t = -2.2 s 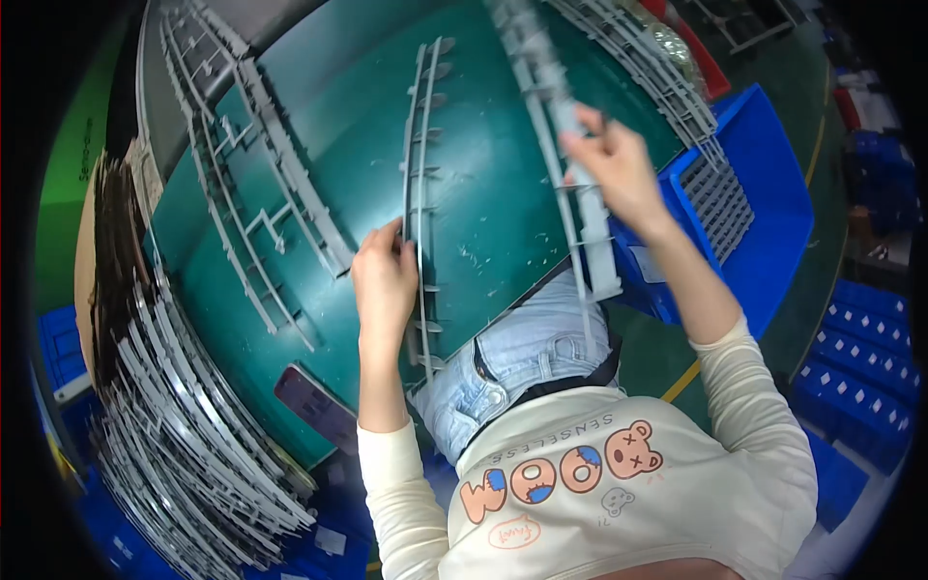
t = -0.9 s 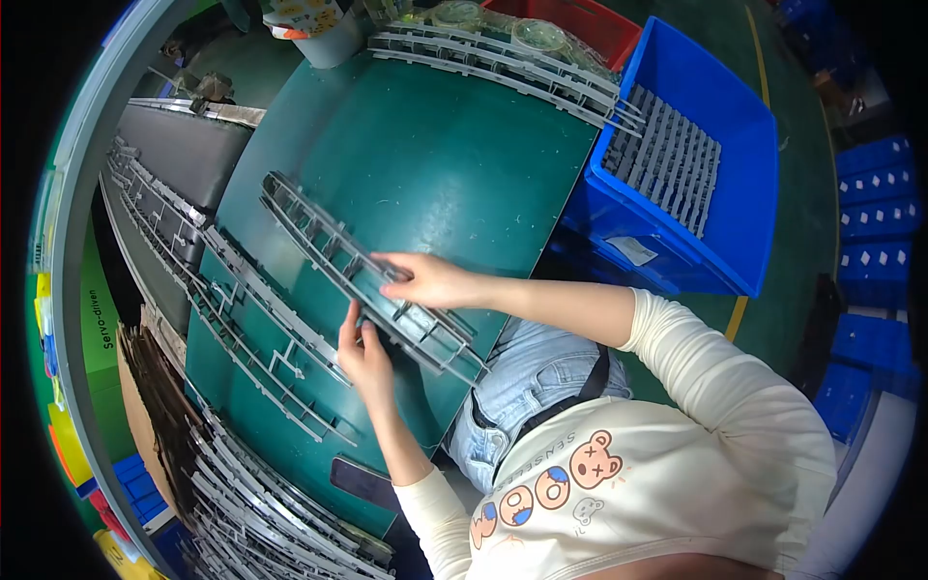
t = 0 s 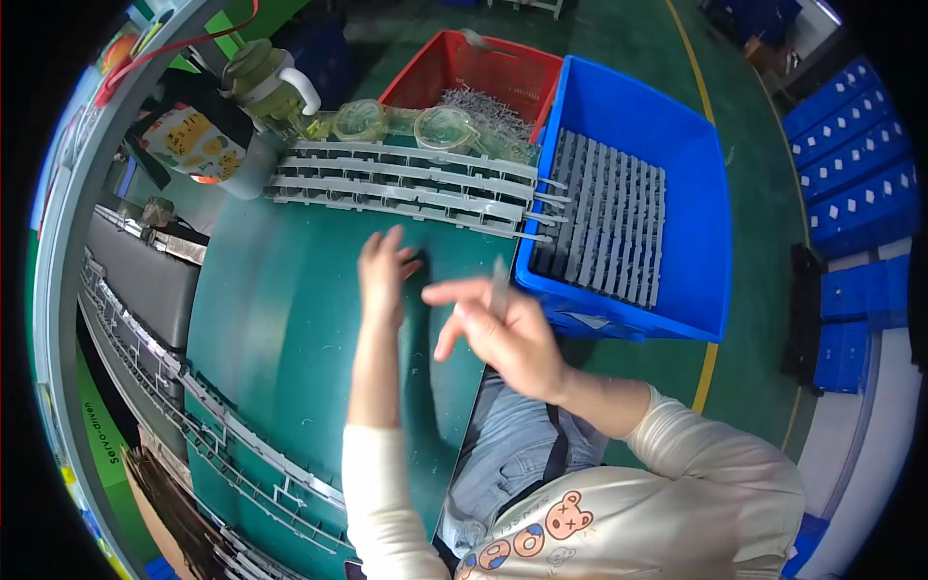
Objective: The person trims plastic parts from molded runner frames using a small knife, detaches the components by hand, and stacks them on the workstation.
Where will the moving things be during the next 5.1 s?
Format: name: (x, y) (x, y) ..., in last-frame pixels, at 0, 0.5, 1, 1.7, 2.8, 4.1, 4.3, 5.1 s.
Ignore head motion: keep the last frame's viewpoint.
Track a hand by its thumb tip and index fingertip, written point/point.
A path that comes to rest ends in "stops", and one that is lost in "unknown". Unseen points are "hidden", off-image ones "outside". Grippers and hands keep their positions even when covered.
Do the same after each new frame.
small trimming knife: (499, 290) hidden hidden hidden (418, 368) (419, 368) (417, 370) (430, 373)
gray molded runner frame with two rails: (246, 464) (246, 464) (246, 464) (246, 464) (246, 464) (297, 501) (324, 508) (337, 449)
left hand: (393, 228)/(386, 232) (353, 518)/(325, 473) (382, 519)/(359, 484) (369, 561)/(346, 531) (382, 578)/(346, 576) (350, 549)/(335, 553) (398, 560)/(378, 569) (421, 521)/(417, 513)
right hand: (463, 312)/(427, 291) (836, 362)/(867, 233) unknown

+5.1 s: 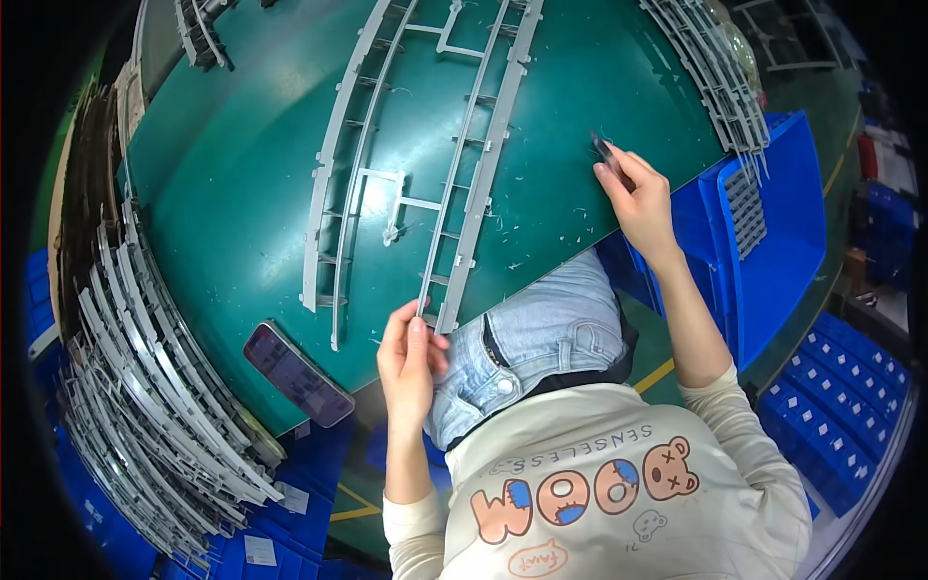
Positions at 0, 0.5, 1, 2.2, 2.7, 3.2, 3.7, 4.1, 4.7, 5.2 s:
small trimming knife: (609, 158) (475, 250) (435, 299) (570, 186) (506, 251) (519, 251) (567, 198) (535, 242) (526, 216) hidden
gray molded runner frame with two rails: (418, 138) (409, 125) (422, 104) (405, 148) (420, 139) (441, 134) (433, 141) (402, 91) (431, 141) (441, 120)
left hand: (422, 320)/(421, 305) (411, 299)/(403, 298) (413, 300)/(404, 301) (431, 297)/(421, 296) (480, 270)/(469, 265) (484, 300)/(479, 298) (477, 222)/(468, 229) (504, 219)/(493, 240) (480, 182)/(469, 183) (355, 211)/(383, 220)
right hand: (598, 176)/(593, 149) (506, 266)/(494, 237) (470, 299)/(459, 279) (592, 206)/(586, 186) (542, 258)/(531, 235) (548, 265)/(540, 241) (566, 235)/(553, 243) (556, 263)/(550, 268) (525, 228)/(505, 239) (547, 210)/(546, 208)

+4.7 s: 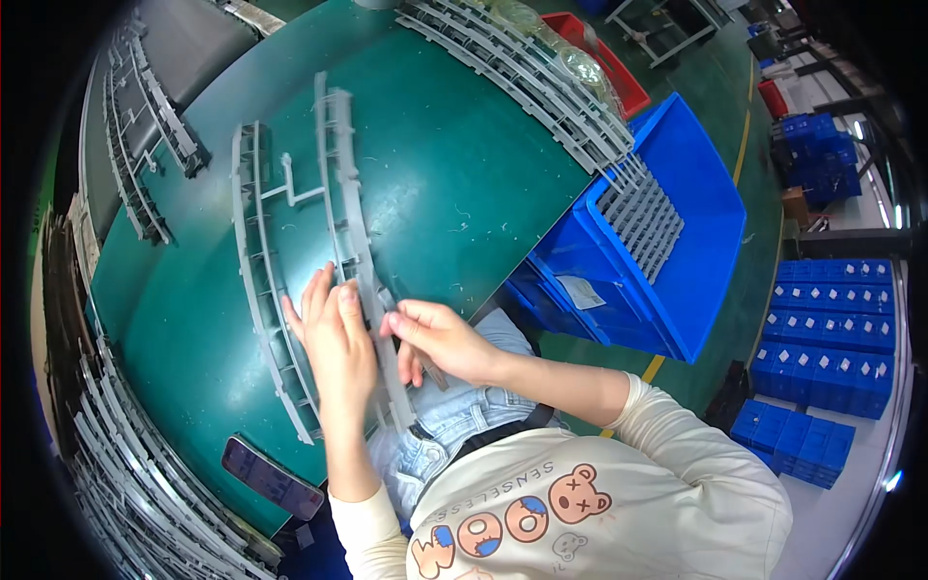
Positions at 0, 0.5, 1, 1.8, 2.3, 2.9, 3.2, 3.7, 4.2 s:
small trimming knife: (394, 309) hidden hidden (360, 368) (436, 282) (438, 272) (438, 271) (455, 255) (506, 233)
gray molded runner frame with two rails: (312, 268) (313, 250) (289, 236) (361, 245) (359, 251) (359, 251) (359, 251) (356, 255) (329, 264)
left hand: (348, 294)/(345, 295) (267, 337)/(291, 339) (275, 373)/(303, 373) (313, 344)/(318, 338) (266, 476)/(222, 452) (269, 478)/(224, 449) (265, 476)/(223, 448) (301, 374)/(266, 347) (315, 370)/(264, 337)
right hand: (396, 319)/(385, 332) (405, 300)/(406, 298) (386, 428)/(400, 426) (373, 364)/(365, 362) (434, 295)/(435, 288) (433, 284)/(435, 277) (431, 284)/(433, 277) (450, 276)/(445, 271) (487, 244)/(497, 259)

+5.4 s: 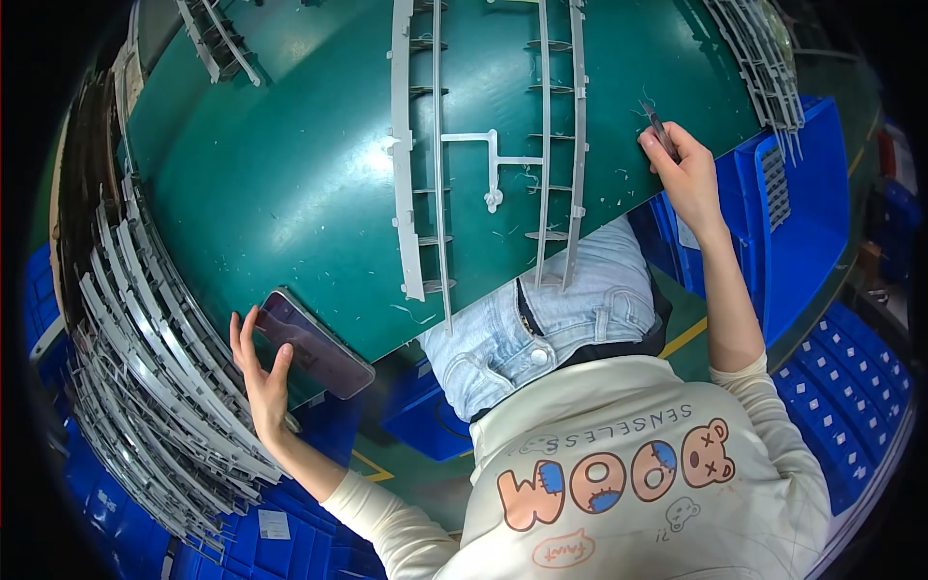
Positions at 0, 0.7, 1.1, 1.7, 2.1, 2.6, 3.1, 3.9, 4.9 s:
small trimming knife: (660, 132) (658, 130) (660, 131) (676, 45) hidden hidden hidden (644, 68) (735, 65)
gray molded runner frame with two rails: (490, 94) (490, 94) (490, 94) (488, 21) outside (681, 29) (710, 82) (539, 42) (571, 116)
small gray plastic sprue: hidden hidden hidden hidden hidden hidden hidden outside (710, 37)
left hand: (292, 346)/(253, 311) (269, 341)/(252, 316) (384, 69)/(342, 41) outside unknown
right hand: (646, 139)/(650, 154) (645, 139)/(648, 153) (648, 142)/(650, 151) (692, 68)/(666, 65) unknown

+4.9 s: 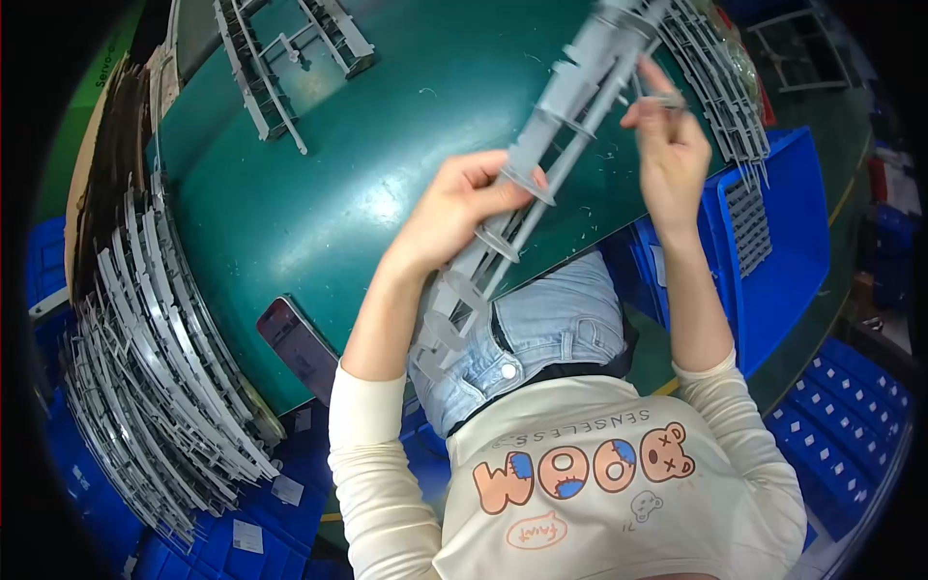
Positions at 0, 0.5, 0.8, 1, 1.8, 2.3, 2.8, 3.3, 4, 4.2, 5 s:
small trimming knife: (660, 100) (613, 126) (594, 137) (597, 124) (566, 104) (541, 113) (584, 104) (552, 106) (575, 105) (579, 108) (582, 107)
curved gray plastic rail: hidden (496, 134) (466, 161) (441, 162) (456, 117) (445, 114) (527, 55) (660, 77) (685, 84) stops
curved gray plastic rail: hidden (563, 170) (529, 197) (538, 184) (549, 131) (531, 118) (556, 53) (682, 76) (693, 79) stops
small gray plastic sprue: (638, 80) (803, 56) hidden hidden hidden hidden hidden hidden hidden hidden hidden
left hand: (528, 184)/(542, 179) (505, 198)/(523, 169) (427, 189)/(430, 162) (400, 224)/(399, 212) (454, 140)/(446, 103) (436, 144)/(415, 111) (529, 69)/(517, 57) (672, 87)/(637, 60) (264, 344)/(226, 328) (291, 377)/(254, 361) (285, 374)/(257, 353)
right hand: (666, 100)/(634, 122) (808, 86)/(820, 73) (626, 135)/(593, 108) (606, 127)/(581, 96) (538, 131)/(515, 125) (529, 121)/(516, 110) (584, 125)/(585, 95) (565, 126)/(569, 102) (588, 126)/(583, 104) stops

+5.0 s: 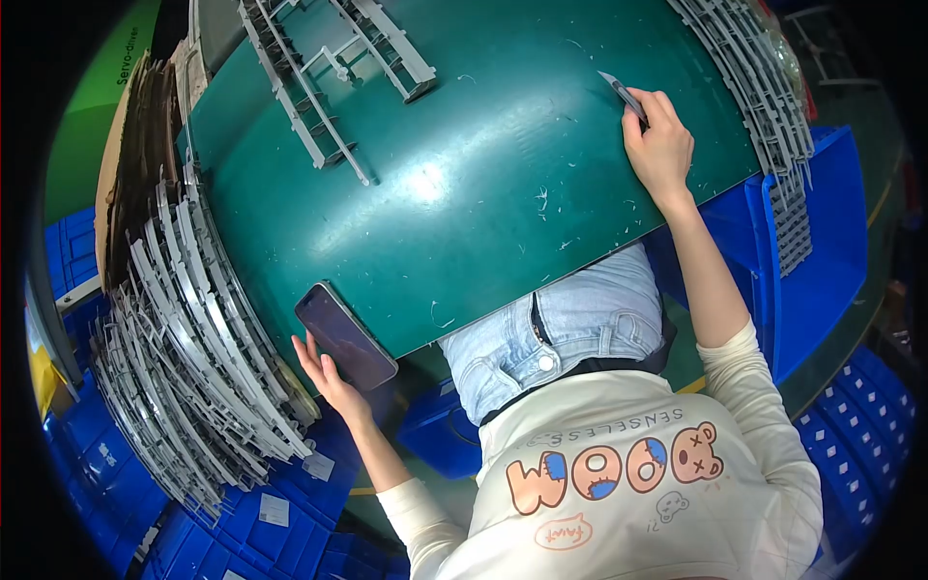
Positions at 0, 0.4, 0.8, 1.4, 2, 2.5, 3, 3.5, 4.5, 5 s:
left hand: (322, 358)/(295, 337) (315, 331)/(285, 310) (312, 331)/(283, 310) (305, 317)/(297, 296) (309, 316)/(290, 294) (312, 319)/(282, 295) (313, 320)/(281, 296) (310, 320)/(277, 296) (309, 322)/(281, 293) (298, 320)/(276, 296)

